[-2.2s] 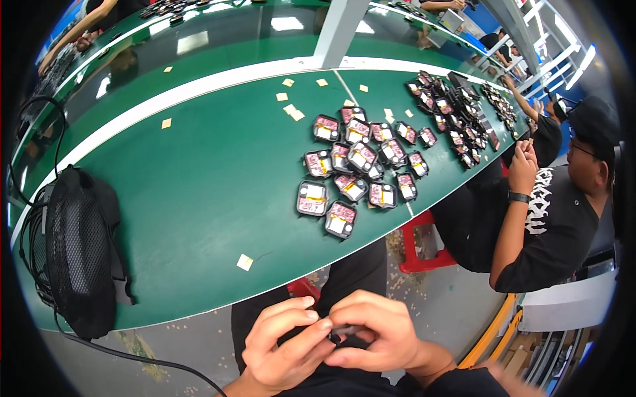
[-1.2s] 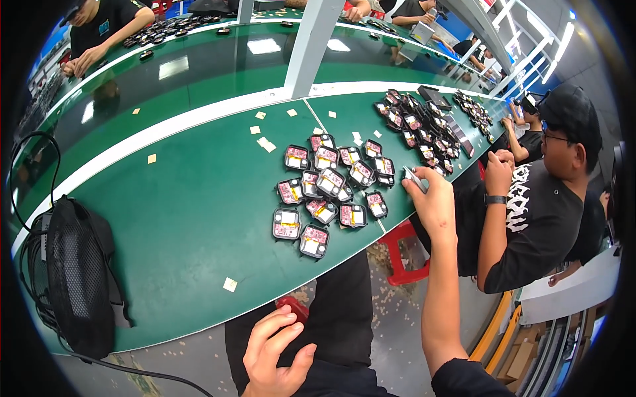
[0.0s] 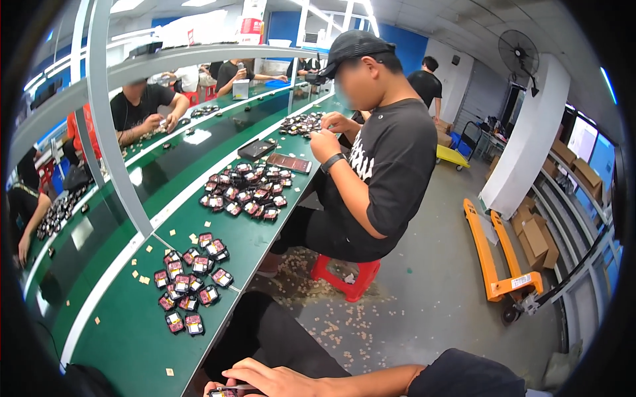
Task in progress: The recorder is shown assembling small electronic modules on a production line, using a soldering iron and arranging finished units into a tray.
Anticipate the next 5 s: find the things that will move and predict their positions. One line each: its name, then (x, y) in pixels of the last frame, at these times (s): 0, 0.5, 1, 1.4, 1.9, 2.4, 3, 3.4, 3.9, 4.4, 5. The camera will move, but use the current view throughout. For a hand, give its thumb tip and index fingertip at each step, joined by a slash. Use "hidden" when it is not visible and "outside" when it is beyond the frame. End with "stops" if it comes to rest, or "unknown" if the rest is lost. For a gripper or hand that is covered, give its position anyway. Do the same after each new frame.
metal tweezers: hidden hidden hidden hidden (249, 385) (235, 378) (231, 376) (230, 376) (226, 372) (208, 306) (200, 247)
black module with pink circuit board: (225, 392) hidden hidden hidden outside (233, 390) (226, 386) (224, 387) (217, 389) (234, 363) hidden
left hand: outside/(213, 379) outside/(214, 384) outside/(215, 378) outside/(221, 384) outside/(227, 386) outside/(218, 379) outside/(213, 376) outside/(211, 377) outside/(202, 381) (238, 378)/(212, 365) unknown
right hand: outside/(227, 377) outside/(242, 385) (271, 396)/(260, 387) outside/(261, 391) (264, 384)/(249, 379) (252, 375)/(235, 373) (244, 372)/(229, 370) (242, 375)/(226, 372) (237, 372)/(222, 365) (229, 372)/(221, 368) (206, 249)/(202, 241)

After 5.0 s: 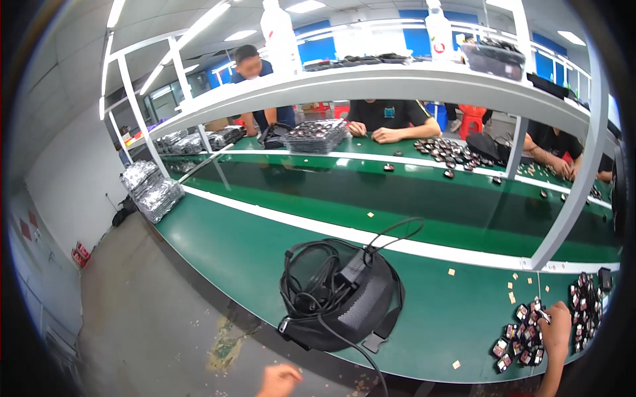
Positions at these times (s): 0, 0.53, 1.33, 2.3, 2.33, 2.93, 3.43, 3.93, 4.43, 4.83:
clear plastic tray: hidden hidden hidden (165, 57) (160, 60) (268, 74) (506, 229) (477, 324) (496, 319) (496, 319)
metal tweezers: (544, 316) (400, 209) hidden hidden hidden hidden hidden hidden hidden hidden
left hand: (295, 378)/(303, 378) (248, 259)/(240, 253) (252, 263)/(243, 256) (251, 262)/(242, 256) (251, 261)/(242, 255) (252, 260)/(244, 254) (237, 257)/(233, 252) (225, 252)/(223, 248) (219, 251)/(217, 247) (216, 256)/(214, 252)
right hand: (544, 322)/(549, 314) (407, 221)/(408, 212) (223, 104)/(230, 91) (188, 36)/(199, 31) (186, 34)/(197, 27) (375, 73)/(346, 60) (546, 312)/(549, 297) (468, 380)/(471, 369) (456, 385)/(472, 362) (486, 363)/(506, 340)

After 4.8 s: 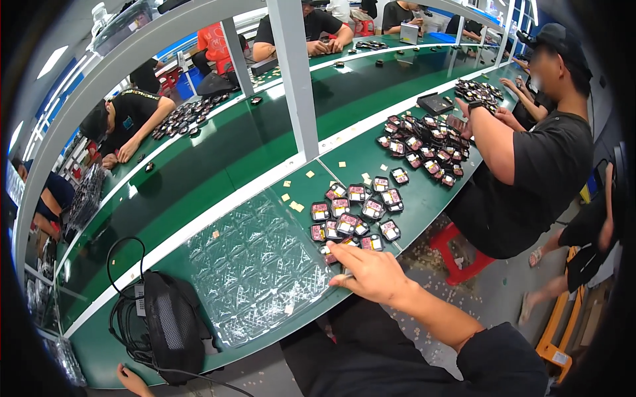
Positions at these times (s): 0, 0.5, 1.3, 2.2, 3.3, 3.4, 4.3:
black module with pink circuit board: hidden hidden hidden hidden (444, 181) (440, 187) (337, 321)
left hand: (119, 364)/(116, 361) (267, 379)/(264, 376) (282, 324)/(269, 310) (296, 319)/(281, 305) (373, 262)/(361, 241) (370, 263)/(360, 243) (325, 332)/(324, 297)
right hand: (330, 280)/(330, 246) (350, 256)/(347, 235) (344, 250)/(343, 239) (365, 197)/(378, 180) (433, 198)/(440, 182) (433, 199)/(441, 189) (345, 342)/(345, 315)

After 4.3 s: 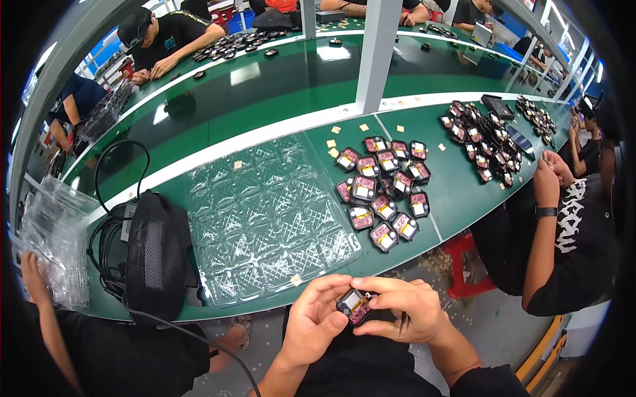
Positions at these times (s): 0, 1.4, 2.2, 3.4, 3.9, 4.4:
metal tweezers: (402, 320) (342, 294) (347, 295) hidden (325, 279) (479, 186)
black module with pink circuit board: (355, 306) (327, 304) (328, 305) (339, 246) (329, 245) (331, 250)
left hand: (340, 317)/(344, 273) (326, 328)/(314, 283) (334, 327)/(318, 282) (324, 293)/(305, 276) (299, 289)/(297, 280) (299, 289)/(297, 283)
right hand: (354, 333)/(369, 301) (362, 299)/(351, 287) (358, 299)/(356, 289) (359, 266)/(348, 247) (353, 284)/(334, 252) (473, 187)/(488, 177)

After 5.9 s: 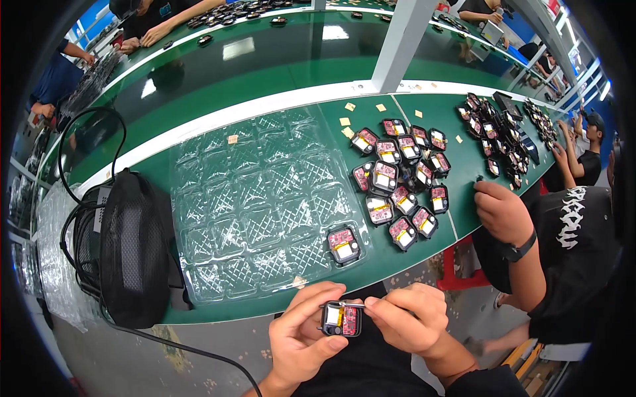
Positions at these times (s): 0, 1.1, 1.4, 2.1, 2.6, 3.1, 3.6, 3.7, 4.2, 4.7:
metal tweezers: (356, 304) (353, 303) (351, 303) (349, 304) (343, 303) (343, 307) (342, 306) (343, 306) (343, 305) (384, 282)
black module with pink circuit board: (342, 319) (340, 316) (338, 315) (333, 316) (328, 317) (327, 318) (327, 318) (327, 318) (330, 318) (326, 332)
left hand: (348, 340)/(334, 286) (350, 335)/(333, 284) (349, 335)/(332, 285) (342, 336)/(326, 285) (338, 336)/(322, 284) (337, 336)/(321, 285) (337, 336)/(320, 286) (338, 335)/(322, 284) (341, 335)/(326, 285) (343, 354)/(325, 304)
right hand: (364, 309)/(367, 301) (376, 306)/(368, 300) (376, 307)/(366, 300) (359, 308)/(361, 301) (357, 308)/(356, 301) (354, 310)/(355, 302) (351, 309)/(355, 303) (353, 309)/(357, 302) (355, 309)/(357, 301) (384, 286)/(387, 273)

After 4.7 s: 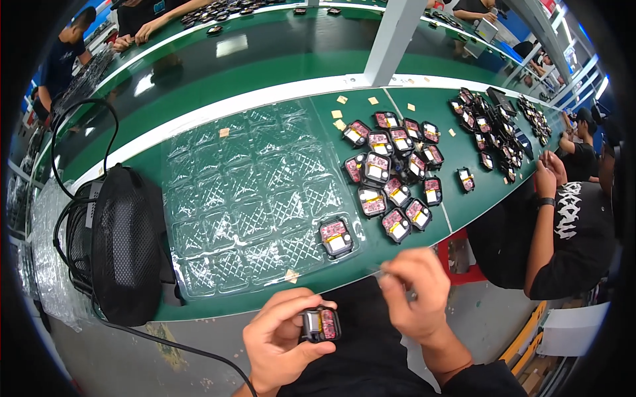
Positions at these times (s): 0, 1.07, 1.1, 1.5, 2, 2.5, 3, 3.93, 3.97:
metal tweezers: (380, 273) (328, 241) (327, 241) (357, 99) (365, 100) stops
black module with pink circuit board: (321, 325) (303, 256) stops
black module with pink circuit board: (396, 225) (325, 202) (324, 202) (328, 208) stops
black module with pink circuit board: (376, 168) (376, 168) (376, 168) (376, 168) (376, 168) (376, 168) (374, 180) (371, 213) (371, 214)
left hand: (339, 347)/(320, 296) (312, 280)/(313, 265) stops
right hand: (379, 278)/(382, 265) (343, 233)/(327, 211) (341, 235)/(326, 212) (369, 111)/(366, 103) (392, 145)/(370, 137) (387, 146)/(373, 119) (378, 195)/(370, 163) (379, 224)/(362, 197) (379, 227)/(363, 199)

